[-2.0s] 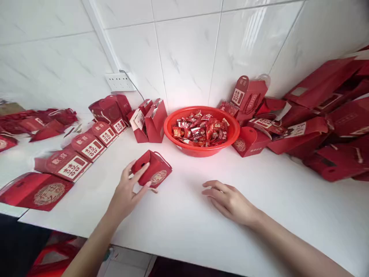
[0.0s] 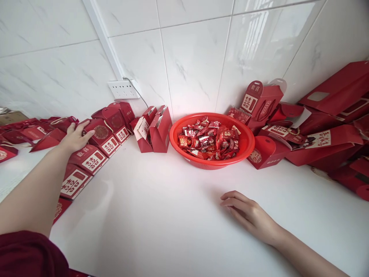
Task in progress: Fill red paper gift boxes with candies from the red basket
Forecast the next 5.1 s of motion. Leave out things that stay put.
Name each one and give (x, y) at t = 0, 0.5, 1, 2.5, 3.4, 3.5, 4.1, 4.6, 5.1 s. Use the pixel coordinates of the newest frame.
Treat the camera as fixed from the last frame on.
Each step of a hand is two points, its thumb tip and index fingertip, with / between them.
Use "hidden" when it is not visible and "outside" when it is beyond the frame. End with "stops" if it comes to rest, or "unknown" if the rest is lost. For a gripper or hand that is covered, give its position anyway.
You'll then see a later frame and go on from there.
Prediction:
red gift box with rounded flaps: (266, 152) (266, 152) (266, 152) (235, 194) (238, 211) (239, 216) (242, 208) (234, 204) (243, 210)
left hand: (97, 130)/(87, 122) (124, 124)/(112, 103) (233, 214)/(245, 198) (241, 173)/(226, 192) (236, 245)/(252, 180) (236, 247)/(254, 183) (246, 232)/(248, 179) (234, 204)/(243, 185) (253, 229)/(273, 235)
right hand: (233, 208)/(223, 209) (232, 207)/(222, 208) (285, 165)/(278, 159) (262, 190)/(248, 186) (263, 197)/(245, 193) (263, 198)/(245, 192) (276, 189)/(274, 210) (269, 222)/(267, 218) (260, 229)/(262, 229)

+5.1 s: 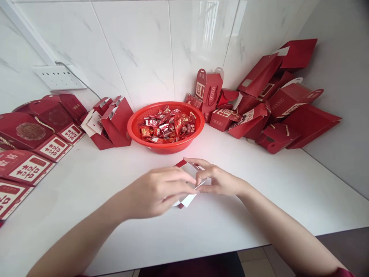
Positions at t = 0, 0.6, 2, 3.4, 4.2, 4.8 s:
red gift box with rounded flaps: (187, 182) (184, 181) (183, 170) (174, 167) (175, 167) (178, 173)
flat pink-red candy packet: hidden hidden hidden hidden (172, 129) (194, 140)
left hand: (183, 191)/(197, 192) (190, 198)/(182, 156) (184, 188)/(173, 146) (170, 179)/(167, 150) (172, 183)/(165, 150) (171, 190)/(164, 152)
right hand: (197, 192)/(199, 192) (197, 193)/(201, 192) (183, 185)/(195, 148) (157, 139)/(165, 149) (171, 128)/(173, 129) (198, 135)/(187, 116)

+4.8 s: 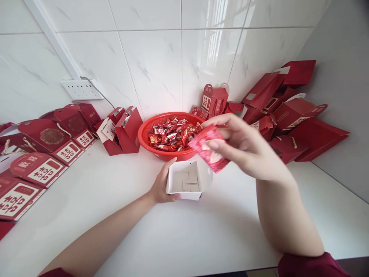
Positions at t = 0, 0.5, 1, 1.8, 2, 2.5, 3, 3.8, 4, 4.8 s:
flat pink-red candy packet: (209, 148) (185, 183) (184, 181) stops
orange-red candy with gold lettering: hidden hidden hidden (167, 144) (171, 143) (170, 142) (185, 182) stops
left hand: (180, 197)/(174, 159) (182, 196)/(180, 162) stops
right hand: (212, 144)/(202, 127) (181, 144)/(182, 151) (174, 157)/(174, 154) (170, 149)/(169, 146) (171, 146)/(173, 144) (170, 143)/(169, 142) (174, 137)/(173, 143) (182, 143)/(183, 145) (198, 128)/(194, 130) (190, 152)/(190, 149)

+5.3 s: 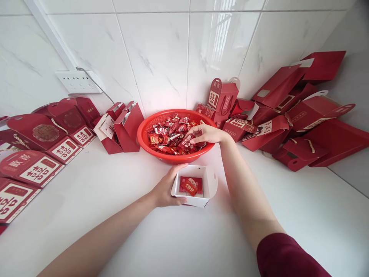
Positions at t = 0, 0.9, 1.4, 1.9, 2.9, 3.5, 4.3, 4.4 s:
red gift box with rounded flaps: (193, 185) (193, 186) (192, 186) (193, 186) (198, 219) (200, 218) (196, 211) (193, 209)
orange-red candy with gold lettering: (191, 187) (190, 188) (191, 188) (190, 189) (194, 215) hidden hidden hidden
dark red and white wrapped candy: (187, 139) (187, 133) (186, 149) (191, 186) (202, 226) hidden hidden hidden
left hand: (187, 203)/(186, 165) (187, 203)/(186, 165) (187, 203)/(186, 165) (187, 203)/(186, 165) (184, 236)/(188, 187) (188, 231)/(191, 196) (175, 202)/(191, 195) (174, 201)/(191, 194)
right hand: (192, 144)/(186, 140) (194, 134)/(191, 131) (195, 149)/(184, 145) (197, 152)/(188, 150) (223, 253)/(205, 189) (221, 216)/(208, 205) (212, 219)/(197, 197) (209, 218)/(196, 196)

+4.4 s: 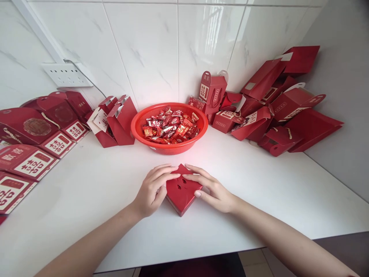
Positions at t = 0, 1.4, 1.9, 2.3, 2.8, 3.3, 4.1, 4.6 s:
red gift box with rounded flaps: (182, 189) outside outside outside outside (18, 146) stops
red gift box with rope handle: (279, 139) (279, 139) (279, 139) (279, 139) (279, 139) (279, 139) (274, 139) (195, 196)
left hand: (166, 184)/(180, 176) outside outside outside (8, 154)/outside (27, 137)/outside (188, 196)/(198, 180) (171, 188)/(172, 165)
right hand: (196, 195)/(185, 178) (200, 190)/(193, 191) (203, 187)/(196, 187) (202, 187)/(196, 188) (203, 187)/(197, 188) (208, 175)/(201, 174) (286, 131)/(287, 138) (215, 175)/(208, 162)

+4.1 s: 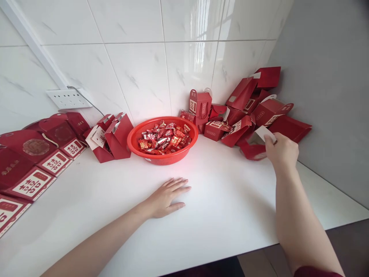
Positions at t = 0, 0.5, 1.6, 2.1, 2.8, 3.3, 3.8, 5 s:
red gift box with rope handle: (255, 144) (187, 201) (186, 196) (188, 185) (183, 181) (183, 186) (179, 183) (184, 191)
left hand: (183, 205)/(192, 188) (165, 196)/(165, 174) (176, 205)/(175, 201) (173, 201)/(172, 206) (168, 191)/(177, 183) (168, 191)/(177, 186) (176, 199)/(176, 177) (184, 210)/(178, 172)
right hand: (265, 137)/(268, 142) (204, 181)/(197, 169) (198, 182)/(195, 182) (205, 176)/(188, 176) (201, 182)/(187, 180) (191, 202)/(186, 192) (186, 199)/(181, 194) (191, 185)/(186, 166)

